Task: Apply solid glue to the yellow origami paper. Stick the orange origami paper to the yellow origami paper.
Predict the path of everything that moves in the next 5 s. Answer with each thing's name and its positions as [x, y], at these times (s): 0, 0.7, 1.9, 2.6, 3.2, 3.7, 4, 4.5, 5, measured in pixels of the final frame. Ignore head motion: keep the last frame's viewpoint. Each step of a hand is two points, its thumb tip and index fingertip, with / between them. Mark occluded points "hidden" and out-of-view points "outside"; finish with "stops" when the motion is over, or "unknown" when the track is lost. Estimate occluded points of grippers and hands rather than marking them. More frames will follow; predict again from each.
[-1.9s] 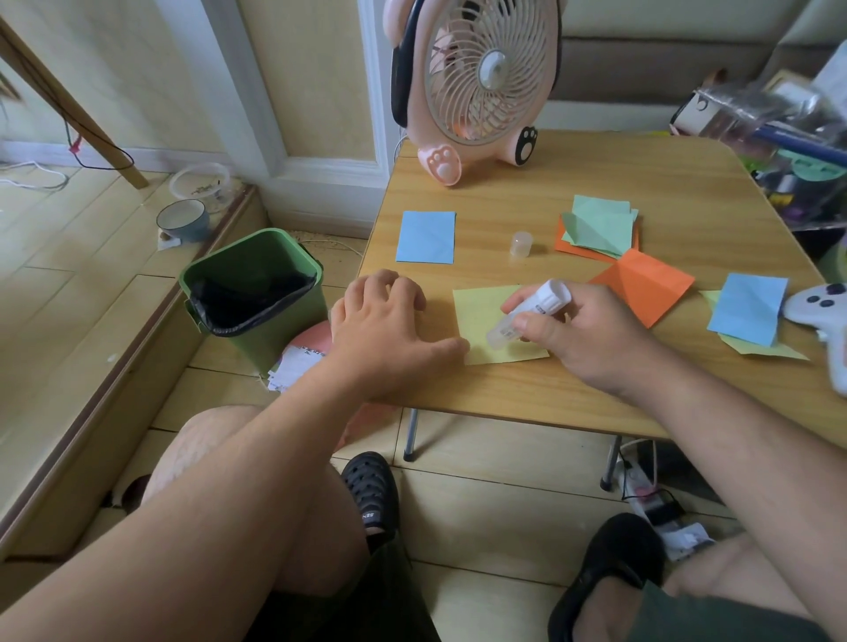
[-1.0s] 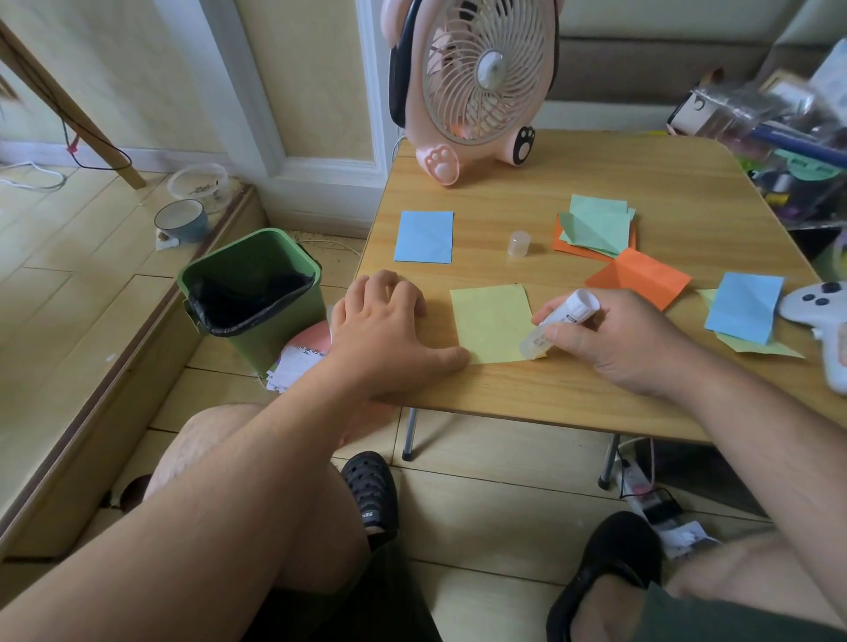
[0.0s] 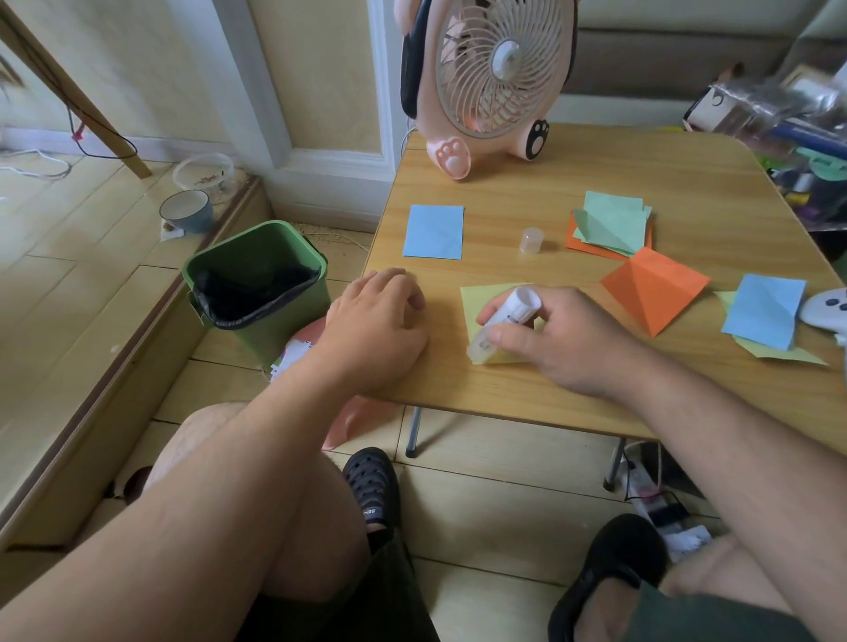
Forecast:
white glue stick: [504, 324] [488, 296] [485, 251] [502, 215] [502, 189] [512, 204] stops
orange origami paper: [655, 289] [655, 289] [655, 289] [655, 289] [655, 289] [655, 289] [648, 283] [633, 264] [527, 255]
left hand: [419, 326]/[422, 303] [457, 353]/[437, 293] [477, 344]/[437, 290] [489, 216]/[489, 232] [508, 183]/[512, 184] [518, 210]/[513, 194] [521, 222]/[513, 196] [505, 197]/[514, 192] [513, 291]/[513, 266]
right hand: [487, 329]/[484, 327] [474, 302]/[474, 304] [473, 250]/[472, 257] [499, 242]/[519, 218] [503, 226]/[508, 193] [622, 224]/[616, 202] [645, 255]/[642, 244] [623, 285]/[656, 260] [532, 293]/[541, 270]

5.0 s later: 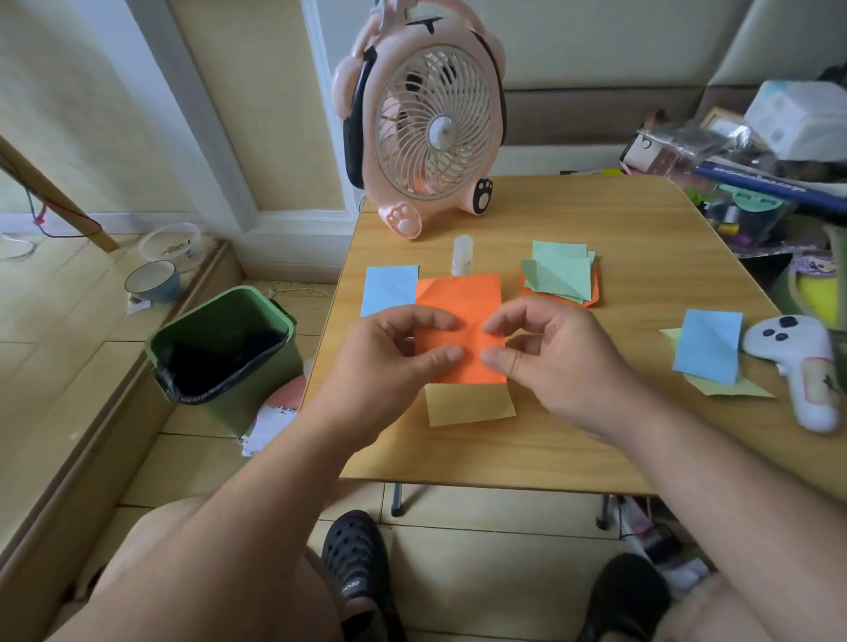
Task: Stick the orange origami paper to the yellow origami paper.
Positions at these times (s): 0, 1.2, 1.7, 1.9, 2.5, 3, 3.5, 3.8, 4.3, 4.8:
orange origami paper: [462, 330] [459, 372] [461, 373] stops
left hand: [460, 357]/[458, 333] [442, 400]/[446, 380] [444, 401]/[450, 372] stops
right hand: [481, 356]/[484, 335] [494, 392]/[478, 350] [493, 398]/[474, 352] [491, 400]/[473, 351] [494, 405]/[474, 351] [491, 408]/[473, 353] [491, 409]/[472, 355] [484, 416]/[470, 357] [480, 419]/[467, 361] [480, 410]/[471, 361]

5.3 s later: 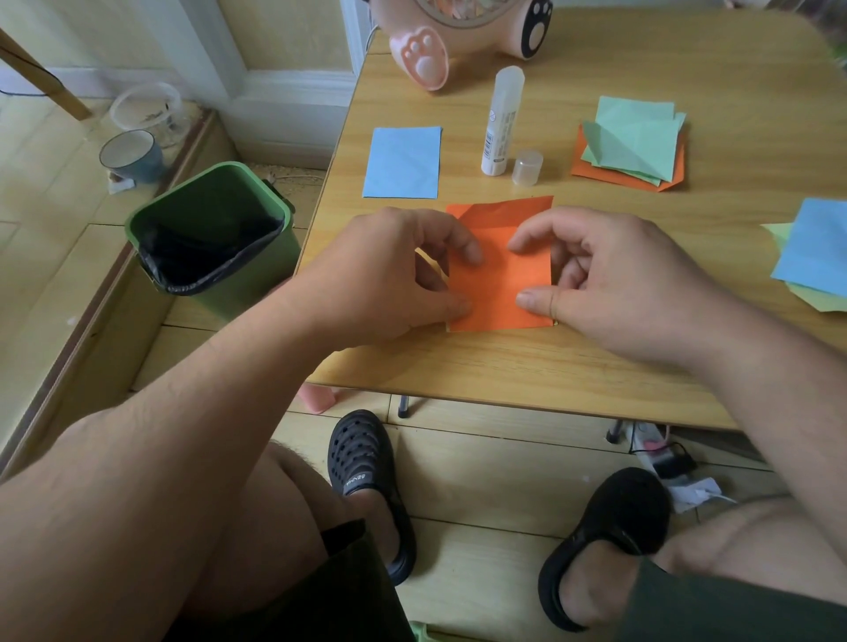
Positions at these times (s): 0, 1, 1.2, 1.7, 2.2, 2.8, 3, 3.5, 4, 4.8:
left hand: [468, 310]/[480, 268] [467, 309]/[479, 268] [468, 311]/[481, 267] [465, 311]/[480, 268] [463, 310]/[480, 267] [503, 329]/[493, 235] [490, 334]/[486, 241] [479, 322]/[488, 262] [480, 321]/[505, 221] [483, 322]/[476, 288]
right hand: [518, 302]/[510, 251] [512, 325]/[506, 251] [511, 320]/[504, 254] [512, 317]/[509, 255] [510, 316]/[507, 251] [508, 319]/[501, 253] [509, 320]/[504, 258] [506, 319]/[510, 259] [500, 318]/[545, 251] [482, 316]/[520, 277]

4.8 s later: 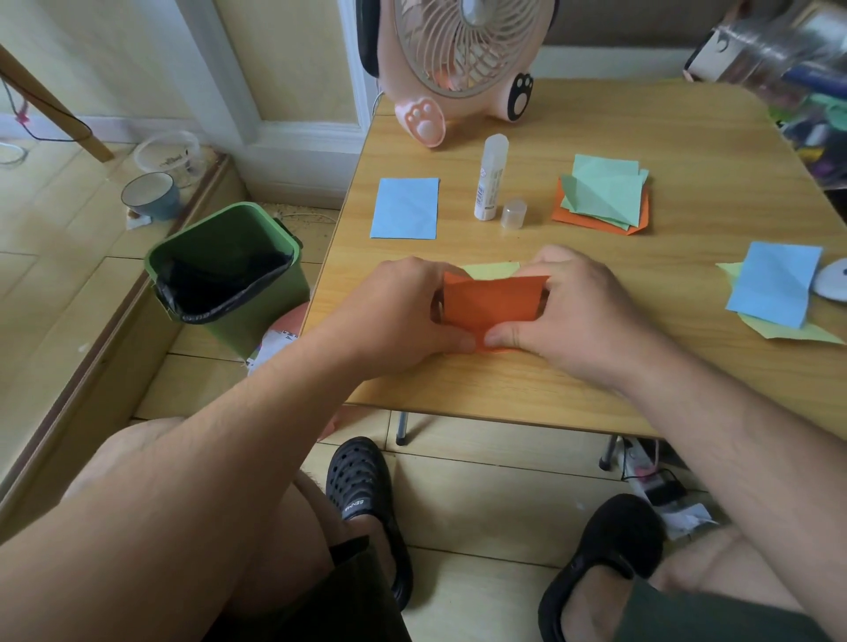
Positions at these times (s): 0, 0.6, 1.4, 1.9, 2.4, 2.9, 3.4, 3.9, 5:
orange origami paper: [492, 304] [500, 309] [491, 312] [495, 313] [490, 311] [491, 312] [490, 312] [484, 324] [487, 316]
left hand: [476, 346]/[470, 317] [492, 337]/[488, 285] [467, 330]/[458, 297] [491, 322]/[487, 281] [471, 318]/[468, 286] [467, 318]/[464, 281] [468, 305]/[472, 278] [463, 305]/[465, 283] [455, 288]/[466, 274]
right hand: [475, 341]/[507, 307] [495, 330]/[517, 310] [495, 320]/[508, 298] [505, 319]/[517, 305] [477, 315]/[496, 303] [503, 303]/[511, 283] [504, 305]/[511, 292] [463, 297]/[475, 287] [503, 297]/[504, 288]

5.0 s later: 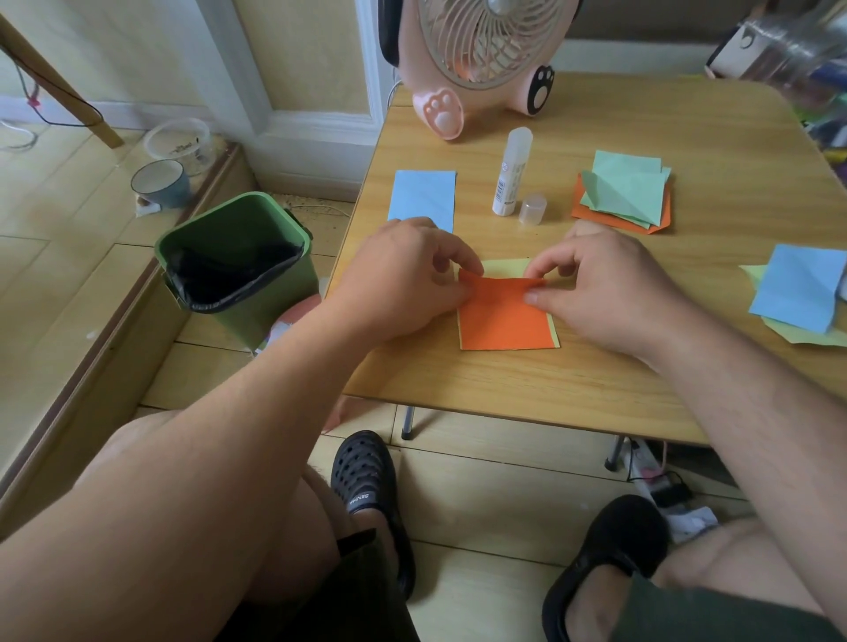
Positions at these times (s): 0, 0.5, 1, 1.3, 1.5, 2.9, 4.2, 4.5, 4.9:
left hand: [473, 284]/[484, 269] [489, 286]/[496, 271] [488, 282]/[496, 267] [491, 276]/[496, 266] [476, 276]/[482, 266] [475, 267]/[478, 252] [493, 261]/[494, 254] [482, 259]/[487, 252] [485, 254]/[489, 251]
right hand: [521, 294]/[522, 284] [482, 287]/[496, 281] [517, 285]/[523, 280] [518, 282]/[523, 280] [516, 281]/[518, 276] [515, 272]/[521, 267] [513, 263]/[516, 260] [499, 260]/[508, 260] [485, 258]/[492, 256]

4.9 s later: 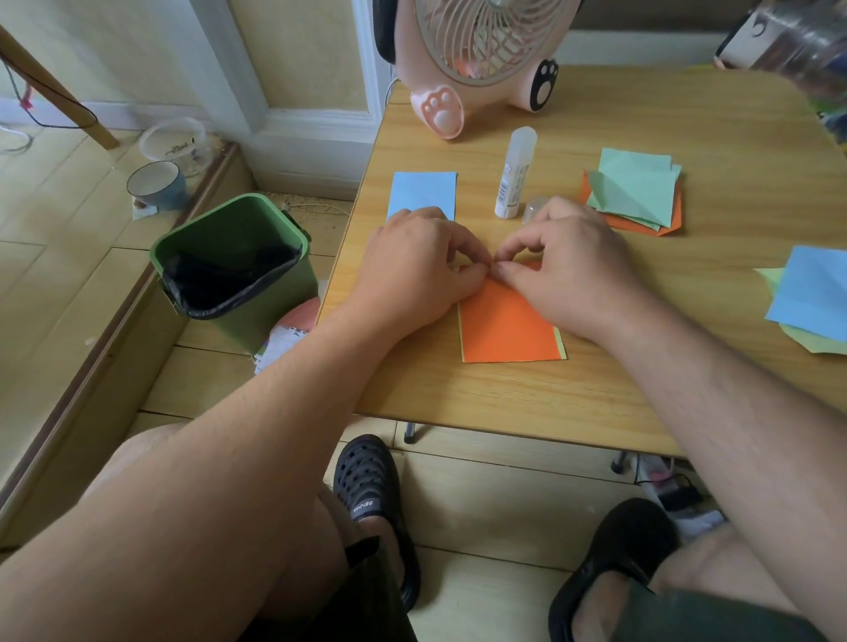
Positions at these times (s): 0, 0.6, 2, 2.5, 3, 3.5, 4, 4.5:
yellow origami paper: [560, 343] [560, 343] [560, 343] [560, 343] [556, 305] [553, 291] [547, 284] [500, 366]
left hand: [487, 261]/[492, 257] [507, 254]/[507, 251] [458, 261]/[461, 266] [457, 269]/[465, 262] [486, 392]/[504, 325] [480, 348]/[485, 335] [478, 332]/[474, 332] [477, 327]/[469, 330]
right hand: [487, 264]/[494, 262] [516, 258]/[524, 261] [533, 251]/[545, 263] [526, 269]/[543, 271] [544, 340]/[556, 325] [539, 361]/[534, 340] [536, 353]/[532, 351] [508, 340]/[507, 342]

